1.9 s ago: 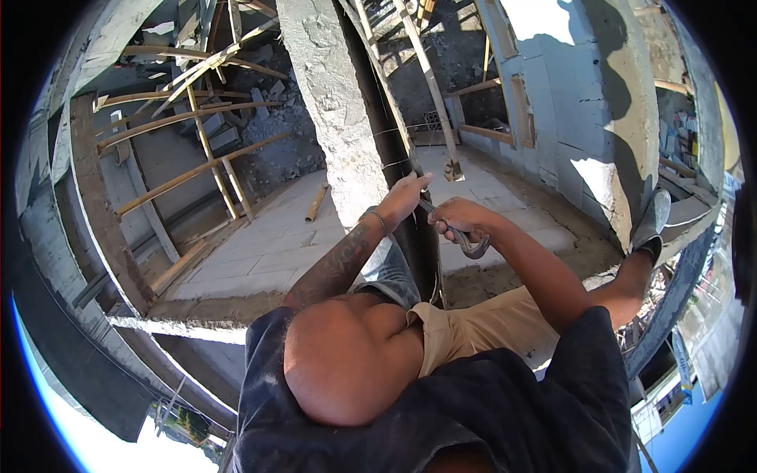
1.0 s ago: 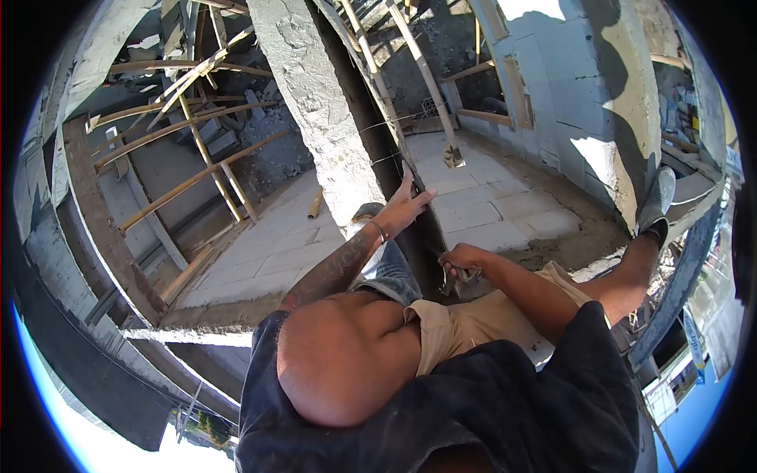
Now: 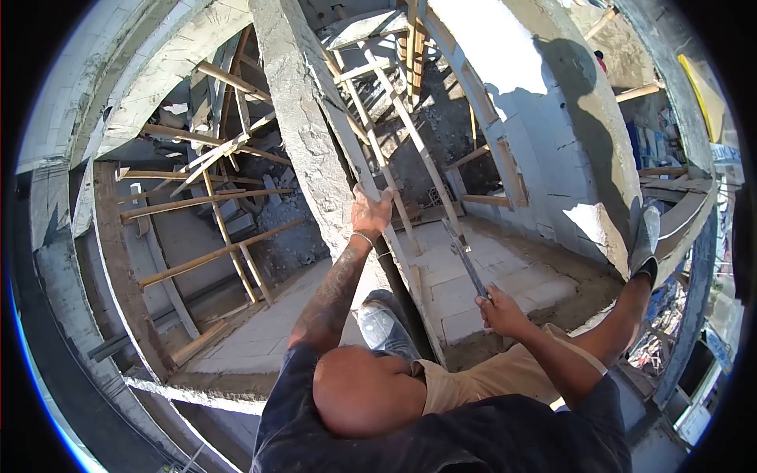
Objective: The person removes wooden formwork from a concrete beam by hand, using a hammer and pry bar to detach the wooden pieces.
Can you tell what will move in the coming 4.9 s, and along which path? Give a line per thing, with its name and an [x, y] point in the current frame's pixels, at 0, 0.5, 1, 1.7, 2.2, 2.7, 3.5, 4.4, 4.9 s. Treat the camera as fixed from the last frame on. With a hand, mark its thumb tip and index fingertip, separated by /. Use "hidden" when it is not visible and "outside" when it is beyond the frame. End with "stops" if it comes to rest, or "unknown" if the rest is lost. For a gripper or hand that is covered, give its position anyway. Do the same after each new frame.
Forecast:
steel rebar pry bar: [471, 272] [448, 204] [399, 173] [353, 131] [366, 87] [347, 122] [351, 129] [364, 84] [398, 85]
long cement-stained formwork board: [390, 236] [381, 212] stops
left hand: [393, 193]/[366, 187] [388, 206]/[361, 185] [348, 156]/[307, 140] [344, 155]/[304, 133] stops
right hand: [477, 299]/[481, 304] [456, 230]/[457, 234] [406, 187]/[408, 188] [358, 138]/[362, 142] [379, 89]/[387, 96] [350, 127]/[353, 130] [353, 134]/[359, 144] [375, 79]/[391, 89] [420, 92]/[428, 106]

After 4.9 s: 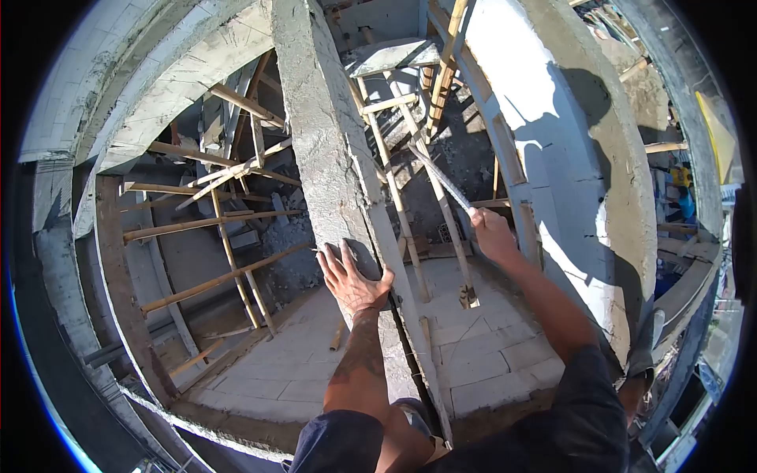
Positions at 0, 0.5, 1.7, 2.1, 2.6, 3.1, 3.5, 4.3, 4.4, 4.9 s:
steel rebar pry bar: [452, 189] [397, 189] [381, 187] [390, 144] [471, 192] [396, 241] [430, 221] [423, 218] [410, 234] [417, 212]
short cement-stained formwork board: [365, 174] [365, 174] [365, 174] [365, 174] [365, 174] [365, 174] [368, 165] [385, 160] [376, 163] [395, 158]
right hand: [477, 207]/[480, 219] [411, 201]/[415, 212] [392, 197]/[395, 211] [413, 147]/[431, 161] [498, 220]/[506, 232] [407, 259]/[410, 269] [442, 226]/[456, 238] [434, 224]/[450, 242] [419, 239]/[428, 263] [428, 220]/[436, 230]

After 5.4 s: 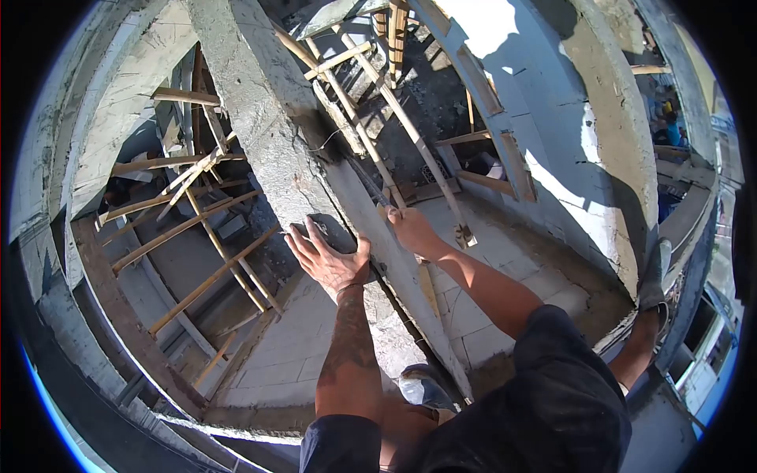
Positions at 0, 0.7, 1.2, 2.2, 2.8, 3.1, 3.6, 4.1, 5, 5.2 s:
steel rebar pry bar: [378, 195] [361, 146] [440, 141] [434, 230] [487, 260] [497, 301] [474, 290] [391, 225] [428, 229] [463, 213]
short cement-stained formwork board: [338, 121] [335, 110] [332, 104] hidden hidden hidden hidden hidden hidden hidden
right hand: [385, 203]/[399, 223] [376, 166]/[393, 174] [444, 160]/[453, 168] [441, 244]/[450, 253] [492, 281]/[500, 292] [498, 322]/[501, 332] [482, 319]/[484, 322] [415, 250]/[416, 249] [448, 252]/[450, 245] [483, 243]/[485, 234]

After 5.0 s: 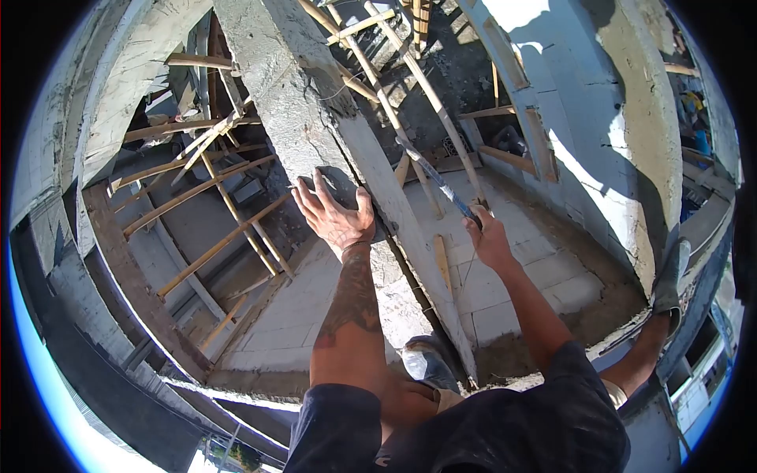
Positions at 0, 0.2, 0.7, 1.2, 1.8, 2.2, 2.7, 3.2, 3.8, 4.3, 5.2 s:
steel rebar pry bar: [447, 192] [484, 178] [414, 193] [390, 179] [275, 215] [368, 146] [477, 231] [515, 309] [468, 336] [458, 281] [476, 279]
long cement-stained formwork board: [403, 225] [403, 225] [403, 225] [403, 225] [382, 246] [423, 208] [424, 312] [450, 286] [435, 276] [448, 275] [475, 274]
left hand: [361, 190]/[316, 171] [364, 190]/[316, 169] [370, 182]/[322, 163] [375, 181]/[324, 162] [378, 181]/[324, 163] [383, 181]/[321, 165] [376, 189]/[327, 174] [442, 235]/[421, 233] [447, 220]/[425, 229] [465, 207]/[449, 204] [477, 205]/[468, 203]
right hand: [466, 217]/[469, 211] [504, 211]/[506, 202] [472, 218]/[461, 196] [448, 192]/[444, 174] [270, 202]/[257, 185] [380, 145]/[371, 140] [545, 269]/[536, 243] [518, 348]/[515, 338] [484, 363]/[483, 346] [482, 292]/[483, 285] [496, 297]/[492, 288]

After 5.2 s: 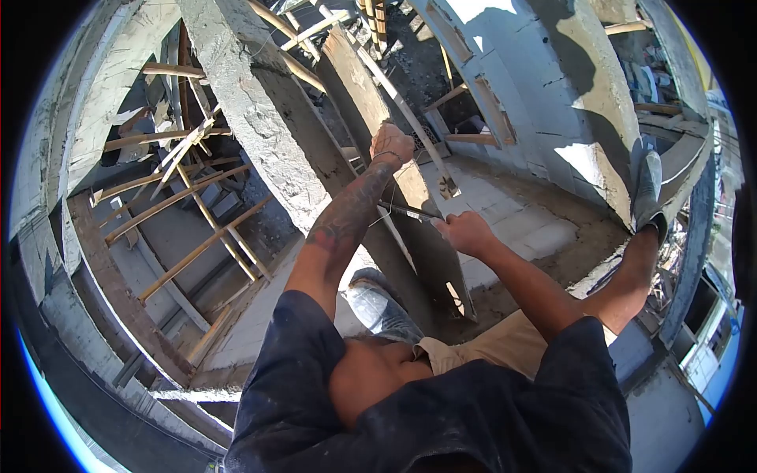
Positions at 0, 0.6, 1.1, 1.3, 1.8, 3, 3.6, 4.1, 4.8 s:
steel rebar pry bar: [420, 214] [539, 231] [467, 221] [438, 175] [431, 162] hidden [447, 155] [527, 188] [496, 188]
long cement-stained formwork board: [399, 183] [393, 186] [388, 181] [390, 180] [410, 178] [398, 73] [368, 134] [411, 157] hidden
left hand: [407, 138]/[399, 140] [401, 151]/[388, 145] [394, 143]/[373, 138] [391, 144]/[372, 141] [402, 197]/[399, 220] unknown
right hand: [445, 230]/[440, 222] [568, 269]/[565, 266] [468, 264]/[478, 261] [417, 230]/[448, 219] [423, 198]/[439, 189] [451, 161]/[465, 139] [447, 216]/[470, 201] [494, 210]/[508, 222] [483, 220]/[496, 228]

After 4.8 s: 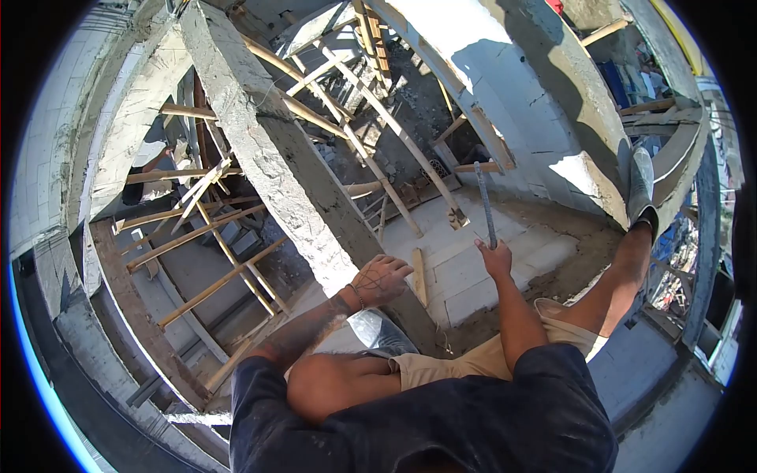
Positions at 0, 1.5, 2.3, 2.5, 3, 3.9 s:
steel rebar pry bar: [486, 210] [463, 240] [470, 238] [468, 241] [462, 227] [457, 228]
left hand: [404, 289]/[411, 272] [358, 284]/[354, 287] [367, 280]/[360, 289] [313, 275]/[312, 283] [292, 254]/[286, 268] [282, 284]/[279, 306]
right hand: [475, 242]/[490, 250] [457, 263]/[472, 270] [464, 260]/[476, 270] [464, 259]/[475, 271] [462, 252]/[472, 262] [463, 254]/[474, 262]

